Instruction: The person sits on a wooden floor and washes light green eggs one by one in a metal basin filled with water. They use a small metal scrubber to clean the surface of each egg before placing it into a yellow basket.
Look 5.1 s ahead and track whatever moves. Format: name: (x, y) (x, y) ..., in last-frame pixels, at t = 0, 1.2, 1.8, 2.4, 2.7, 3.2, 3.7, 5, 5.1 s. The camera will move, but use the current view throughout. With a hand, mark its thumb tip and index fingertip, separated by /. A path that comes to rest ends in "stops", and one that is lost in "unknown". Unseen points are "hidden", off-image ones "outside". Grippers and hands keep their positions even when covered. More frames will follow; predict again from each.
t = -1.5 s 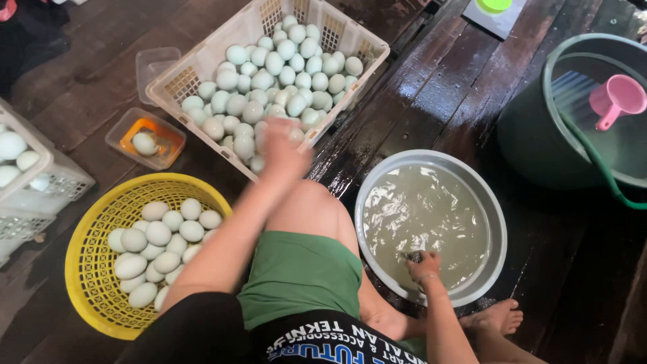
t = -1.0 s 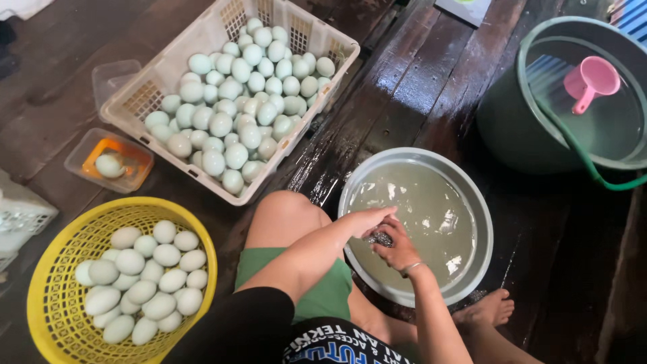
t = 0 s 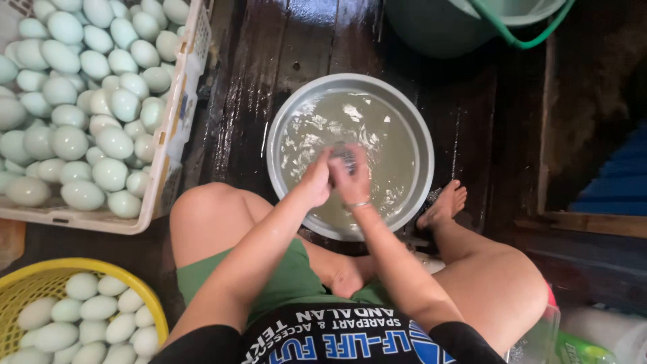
metal wire scrubber: (344, 158) (367, 149) (369, 151) (357, 166) (362, 155) (364, 150) (356, 159) (363, 158) (369, 152)
left hand: (335, 146)/(341, 146) (334, 147)/(354, 158) (337, 145)/(351, 158) (328, 148)/(339, 155) (342, 154)/(349, 163) (346, 153)/(348, 161) (343, 151)/(346, 158) (345, 155)/(350, 162) (345, 154)/(351, 160)
right hand: (357, 150)/(366, 144) (358, 152)/(369, 140) (357, 148)/(369, 141) (350, 163)/(362, 155) (351, 152)/(359, 146) (347, 153)/(364, 142) (351, 152)/(367, 142) (357, 145)/(369, 144) (360, 148)/(371, 147)

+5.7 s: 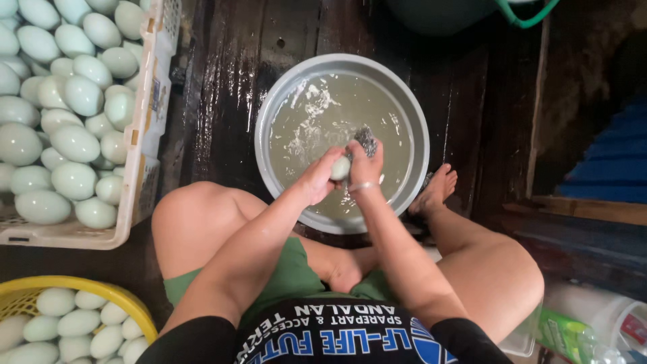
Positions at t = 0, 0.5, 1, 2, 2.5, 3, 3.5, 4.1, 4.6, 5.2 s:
metal wire scrubber: (365, 143) (358, 150) (355, 184) (347, 156) (361, 154) (359, 156) (360, 145) (363, 162) (343, 159) (364, 147)
light green egg: (340, 168) (333, 170) (335, 155) (338, 164) (340, 168) (332, 157) (339, 166) stops
left hand: (342, 148)/(348, 155) (339, 146)/(344, 153) (334, 139)/(340, 141) (330, 145)/(337, 154) (347, 149)/(337, 153) (325, 138)/(334, 145) (341, 151)/(345, 157) (339, 141)/(345, 156) (330, 138)/(342, 148) (340, 147)/(349, 155)
right hand: (350, 144)/(363, 140) (347, 145)/(367, 136) (347, 191)/(357, 176) (334, 152)/(348, 147) (357, 151)/(369, 147) (353, 152)/(368, 144) (349, 137)/(361, 129) (350, 164)/(368, 152) (330, 160)/(343, 145) (345, 150)/(360, 141)

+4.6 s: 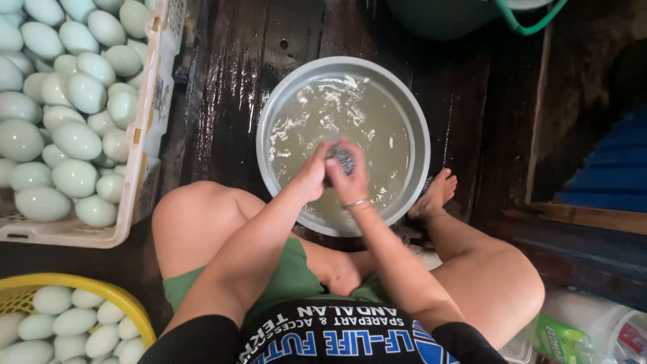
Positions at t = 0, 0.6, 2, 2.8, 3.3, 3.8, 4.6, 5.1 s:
metal wire scrubber: (342, 159) (363, 147) (352, 190) (347, 158) (376, 163) hidden hidden (347, 201)
light green egg: (339, 165) (339, 168) (345, 166) (337, 168) (332, 169) (328, 164) (226, 126) (101, 80)
left hand: (329, 138)/(341, 147) (339, 146)/(348, 155) (344, 145)/(355, 160) (328, 150)/(344, 155) (334, 152)/(335, 158) (328, 151)/(328, 155) (309, 185)/(306, 182) (144, 93)/(109, 75)
right hand: (329, 159)/(342, 144) (344, 149)/(359, 141) (348, 202)/(353, 177) (350, 148)/(359, 149) (371, 173)/(384, 152) (328, 191)/(333, 185) (328, 204)/(334, 206) (337, 199)/(345, 196)

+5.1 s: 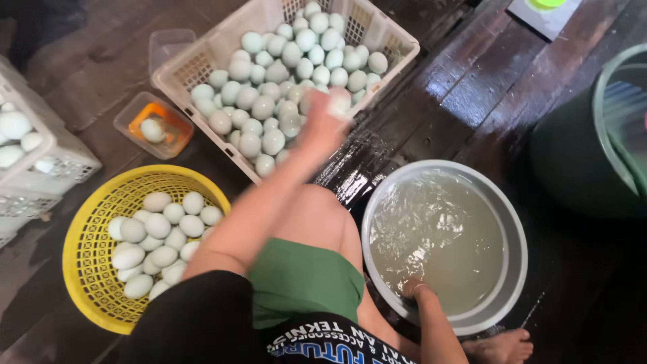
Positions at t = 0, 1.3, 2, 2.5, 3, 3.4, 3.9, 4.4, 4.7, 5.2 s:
metal wire scrubber: (407, 290) (411, 278) (420, 271) (438, 292) (443, 278) (437, 268) (461, 293) (489, 271) (467, 251) (452, 269)
left hand: (354, 120)/(344, 102) (269, 160)/(268, 141) (211, 263)/(211, 249) (143, 327)/(136, 316) (84, 349)/(63, 344) (98, 340)/(87, 325) (226, 332)/(230, 335) (252, 305)/(262, 309) (365, 351)/(383, 363) (394, 282)/(394, 274)
right hand: (400, 281)/(408, 285) (407, 280)/(405, 275) (409, 274)/(414, 265) (427, 291)/(432, 281) (432, 277)/(435, 267) (425, 268)/(433, 258) (449, 290)/(459, 280) (482, 262)/(488, 255) (457, 247)/(462, 236) (443, 267)/(449, 253)

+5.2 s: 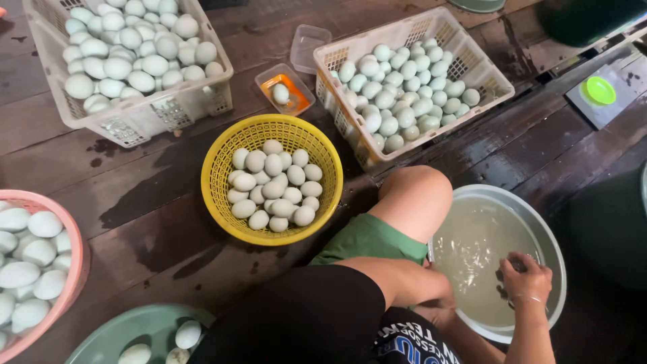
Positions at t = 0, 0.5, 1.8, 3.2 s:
metal wire scrubber: (514, 268) (497, 276) (456, 308) (542, 261)
left hand: (463, 265)/(458, 263) (456, 242)/(446, 246) (537, 227)/(532, 234) (551, 245)/(546, 250)
right hand: (507, 263)/(512, 255) (489, 267)/(488, 265) (449, 298)/(460, 292) (537, 251)/(554, 257)

